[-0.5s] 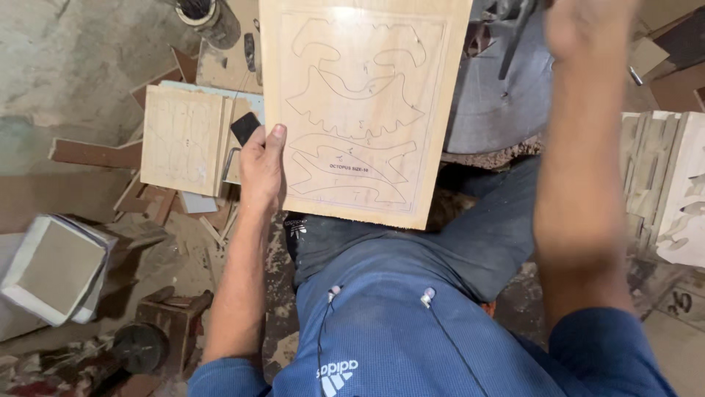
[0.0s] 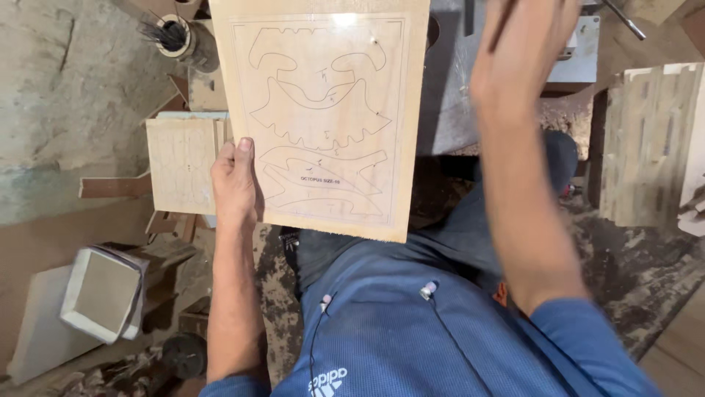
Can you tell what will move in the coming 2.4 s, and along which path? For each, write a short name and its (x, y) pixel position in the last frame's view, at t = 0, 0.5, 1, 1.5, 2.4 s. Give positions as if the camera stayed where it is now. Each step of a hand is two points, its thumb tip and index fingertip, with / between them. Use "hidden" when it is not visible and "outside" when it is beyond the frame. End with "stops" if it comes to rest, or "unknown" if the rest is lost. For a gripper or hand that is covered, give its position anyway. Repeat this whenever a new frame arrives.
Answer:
wooden board with printed octopus pattern: (319, 110) (348, 113) (351, 121) (345, 111) (340, 113)
left hand: (246, 138)/(258, 141) (266, 110)/(276, 115) (275, 108)/(280, 117) (274, 106)/(280, 117) (274, 106)/(274, 116)
right hand: outside (437, 82)/(418, 75) (439, 100)/(412, 102) (428, 93)/(398, 94) (418, 97)/(392, 99)

